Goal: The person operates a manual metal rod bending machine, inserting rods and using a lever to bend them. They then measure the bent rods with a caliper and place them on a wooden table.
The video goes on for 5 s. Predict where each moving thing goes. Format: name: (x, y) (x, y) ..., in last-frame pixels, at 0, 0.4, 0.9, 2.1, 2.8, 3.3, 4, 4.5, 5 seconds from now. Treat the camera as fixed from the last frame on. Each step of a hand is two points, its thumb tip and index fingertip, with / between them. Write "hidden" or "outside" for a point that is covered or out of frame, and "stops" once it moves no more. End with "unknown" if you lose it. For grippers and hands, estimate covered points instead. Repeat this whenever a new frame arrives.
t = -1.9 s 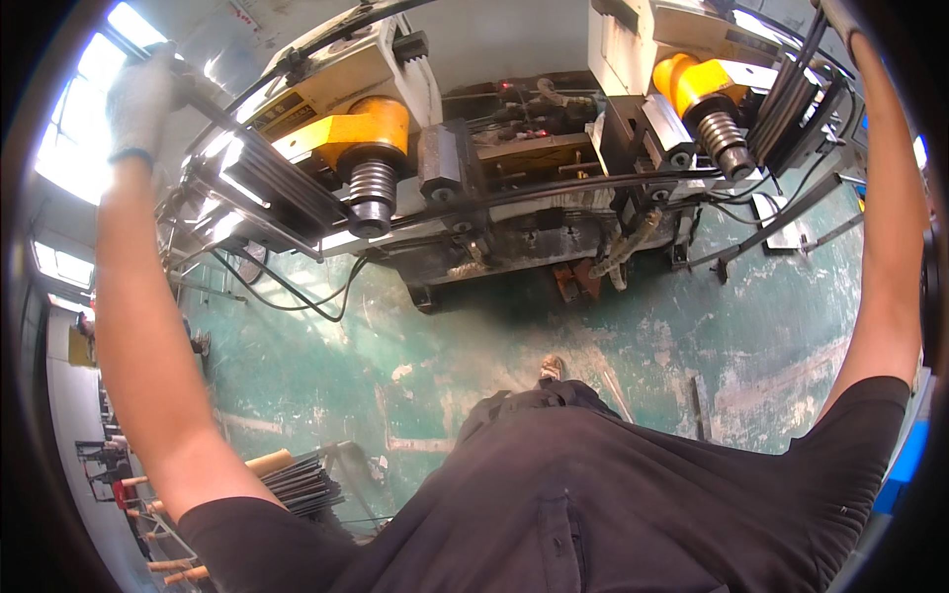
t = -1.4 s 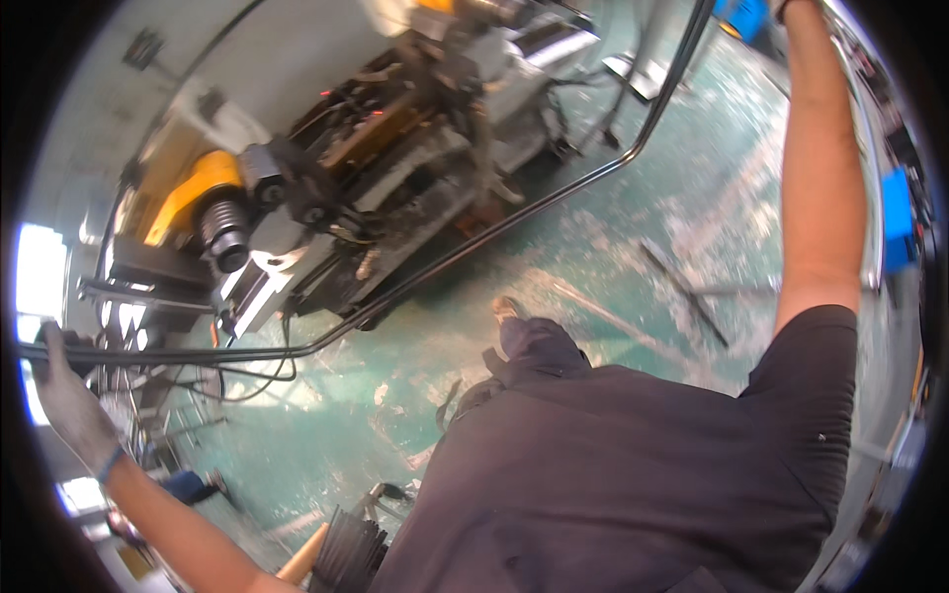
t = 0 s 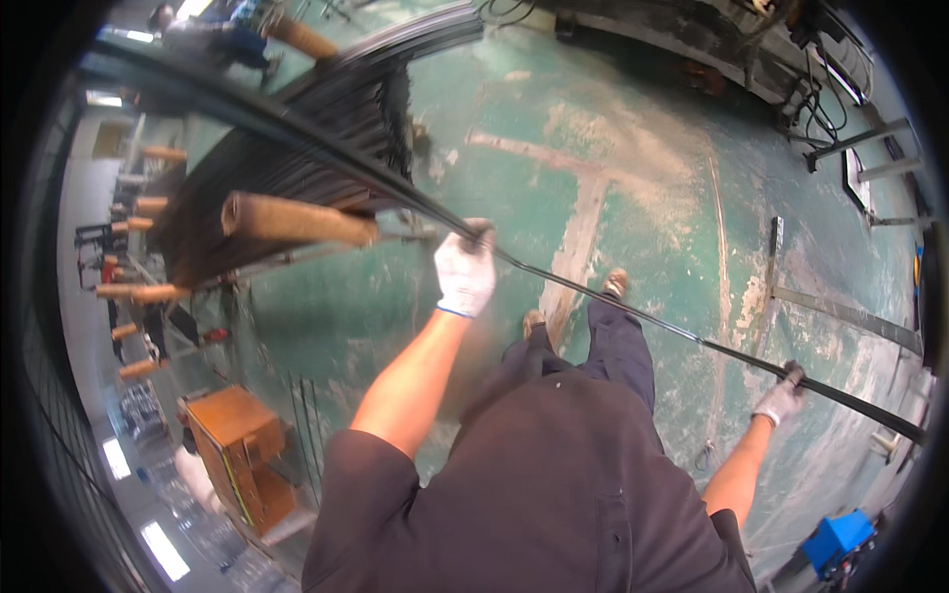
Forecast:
bent black metal rod: (593, 294) (495, 348) (391, 365) (334, 411) (322, 436) (324, 438) (328, 435) (317, 439) (309, 445)
bent black metal rod: (593, 295) (495, 349) (391, 366) (334, 413) (323, 438) (324, 439) (328, 437) (318, 440) (309, 445)
left hand: (488, 229)/(486, 225) (341, 348)/(341, 345) (295, 379)/(293, 377) (270, 420)/(271, 416) (254, 433)/(254, 430) (252, 436)/(252, 432) (250, 433)/(249, 429) (254, 433)/(248, 429) (253, 442)/(245, 437)
right hand: (799, 363)/(797, 361) (701, 310)/(696, 307) (555, 329)/(558, 327) (431, 392)/(439, 382) (408, 421)/(422, 410) (411, 417)/(426, 404) (410, 414)/(424, 404) (423, 413)/(433, 400) (414, 416)/(427, 401)

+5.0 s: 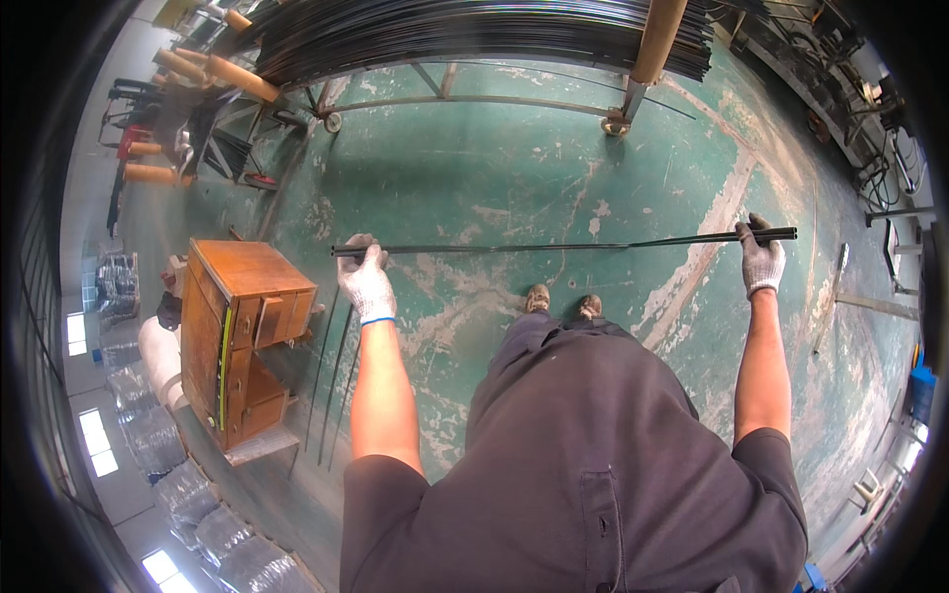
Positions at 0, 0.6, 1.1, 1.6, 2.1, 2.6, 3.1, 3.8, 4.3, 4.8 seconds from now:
bent black metal rod: (552, 246) (560, 247) (582, 247) (608, 254) (581, 279) (562, 304) (542, 314) (503, 309) (516, 301) (556, 274)
bent black metal rod: (552, 248) (560, 250) (579, 252) (617, 278) (611, 352) (522, 407) (512, 430) (515, 447) (526, 391) (558, 279)
left hand: (375, 246)/(361, 235) (349, 238)/(345, 231) (342, 223)/(339, 220) (338, 177)/(343, 172) (340, 157)/(353, 154) (360, 182)/(367, 178) (369, 165)/(375, 169) (380, 169)/(390, 172) (374, 188)/(384, 185) (353, 185)/(368, 175)
right hand: (741, 225)/(749, 215) (759, 228)/(766, 220) (779, 237)/(788, 233) (807, 322)/(812, 324) (726, 480)/(726, 479) (660, 547)/(658, 548) (582, 587)/(578, 586) (549, 464)/(549, 463) (460, 289)/(459, 283) (383, 242)/(378, 231)

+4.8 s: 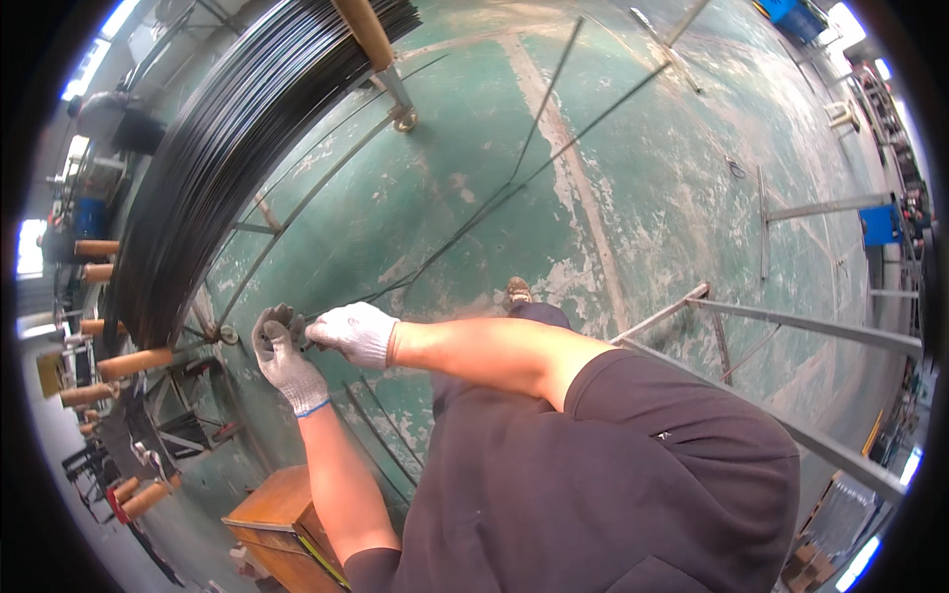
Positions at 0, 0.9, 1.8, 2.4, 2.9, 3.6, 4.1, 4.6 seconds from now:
bent black metal rod: (467, 225) (453, 206) (459, 186) (445, 185) (453, 175) (455, 183) (455, 184) (447, 190)
bent black metal rod: (472, 225) (462, 221) (474, 178) (443, 180) (454, 179) (456, 185) (456, 186) (448, 192)
left hand: (266, 324)/(271, 310) (283, 313)/(267, 288) (253, 300)/(238, 299) (242, 279)/(227, 275) (237, 269)/(225, 263) (252, 272)/(238, 268) (263, 276)/(255, 274) (275, 274)/(260, 275)
right hand: (331, 344)/(318, 340) (611, 284)/(622, 293) (633, 118)/(633, 141) (603, 120)/(604, 135) (592, 122)/(594, 115) (582, 115)/(583, 110) (575, 108)/(582, 108) (578, 114)/(585, 101)

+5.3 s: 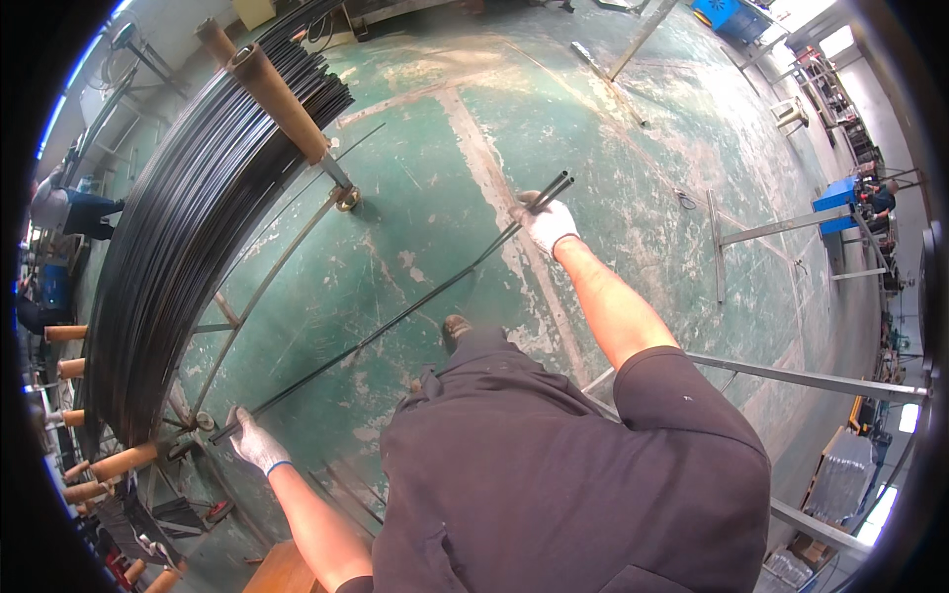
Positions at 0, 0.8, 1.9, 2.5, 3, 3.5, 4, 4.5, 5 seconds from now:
bent black metal rod: (415, 307) (411, 309) (414, 307) (386, 328) (385, 327) (385, 326) (413, 304) (397, 304) (305, 281)
bent black metal rod: (417, 310) (413, 312) (416, 310) (388, 331) (387, 329) (387, 328) (415, 306) (399, 306) (307, 282)
left hand: (240, 410)/(235, 406) (241, 418)/(237, 416) (246, 421)/(243, 421) (257, 413)/(251, 414) (255, 410)/(250, 411) (252, 414)/(249, 415) (246, 414)/(243, 414) (227, 401)/(223, 400) (166, 393)/(163, 393)
right hand: (513, 213)/(523, 198) (510, 207)/(515, 200) (509, 208)/(513, 203) (522, 196)/(525, 192) (525, 197)/(527, 192) (519, 198)/(521, 196) (513, 209)/(515, 205) (491, 191)/(495, 190) (369, 157)/(376, 155)

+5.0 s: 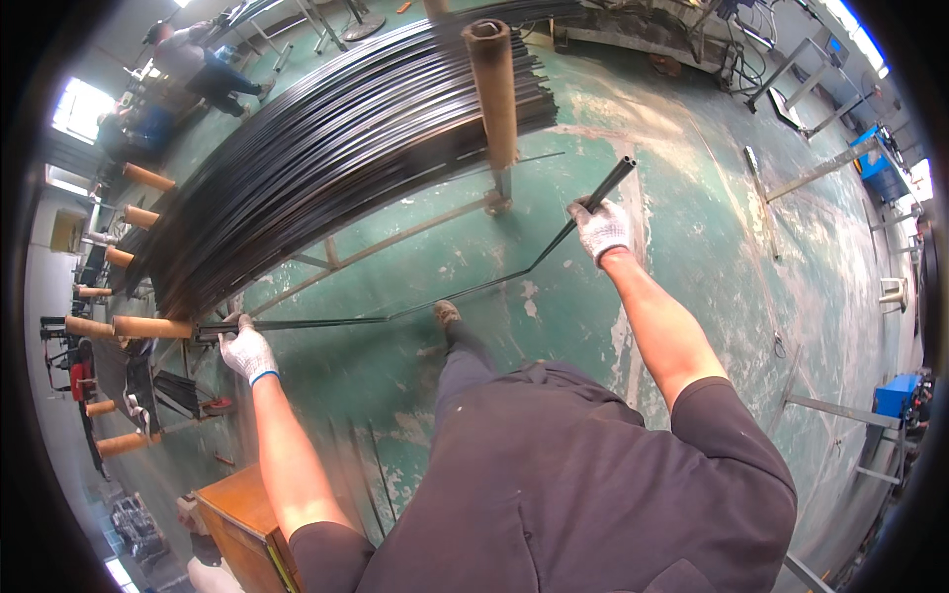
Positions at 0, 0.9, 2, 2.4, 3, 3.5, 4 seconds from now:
bent black metal rod: (457, 294) (393, 213) (419, 222) (461, 214) hidden hidden hidden
bent black metal rod: (458, 296) (394, 215) (419, 226) (462, 218) hidden hidden hidden
left hand: (243, 316)/(240, 314) (222, 251)/(220, 249) (325, 276)/(323, 281) (476, 226)/(478, 233) (653, 109)/(649, 112) outside outside
right hand: (573, 208)/(576, 207) (453, 128)/(463, 131) (471, 157)/(483, 150) (586, 209)/(591, 207) (716, 115)/(716, 117) (748, 79)/(747, 82) outside

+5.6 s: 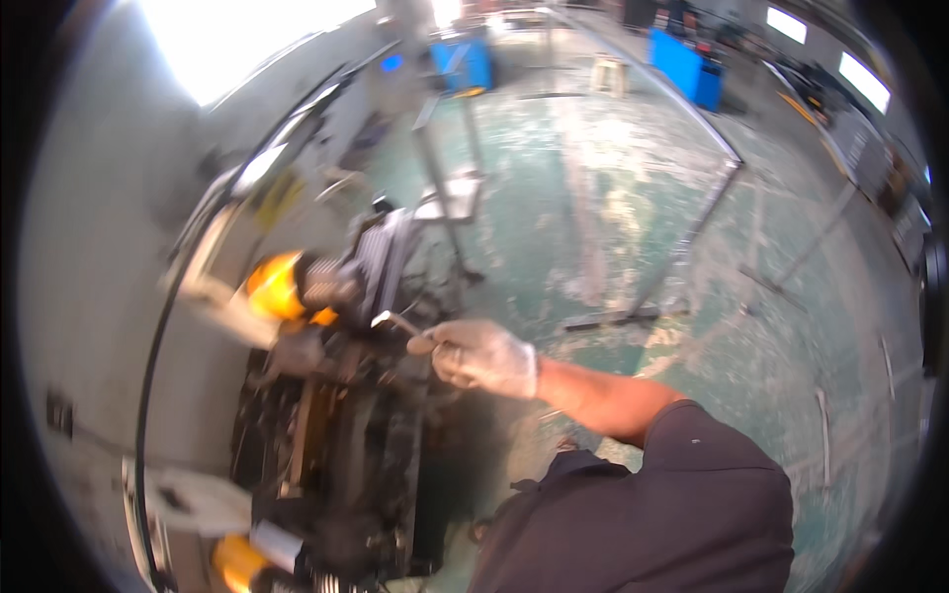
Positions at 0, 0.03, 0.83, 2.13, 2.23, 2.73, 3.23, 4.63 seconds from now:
metal hex key: (400, 325) (407, 320) (611, 148) (457, 87) (458, 93) hidden hidden (467, 106)
left hand: (373, 583)/(356, 583) (387, 567)/(371, 565) (513, 171)/(514, 175) (474, 81)/(462, 97) (475, 82)/(463, 98) (473, 84)/(465, 94) stops
right hand: (443, 356)/(422, 350) (462, 337)/(441, 333) (616, 154)/(611, 152) (455, 83)/(457, 88) (456, 89)/(458, 94) (461, 99)/(464, 104) (466, 101)/(467, 105) (468, 102)/(468, 107)

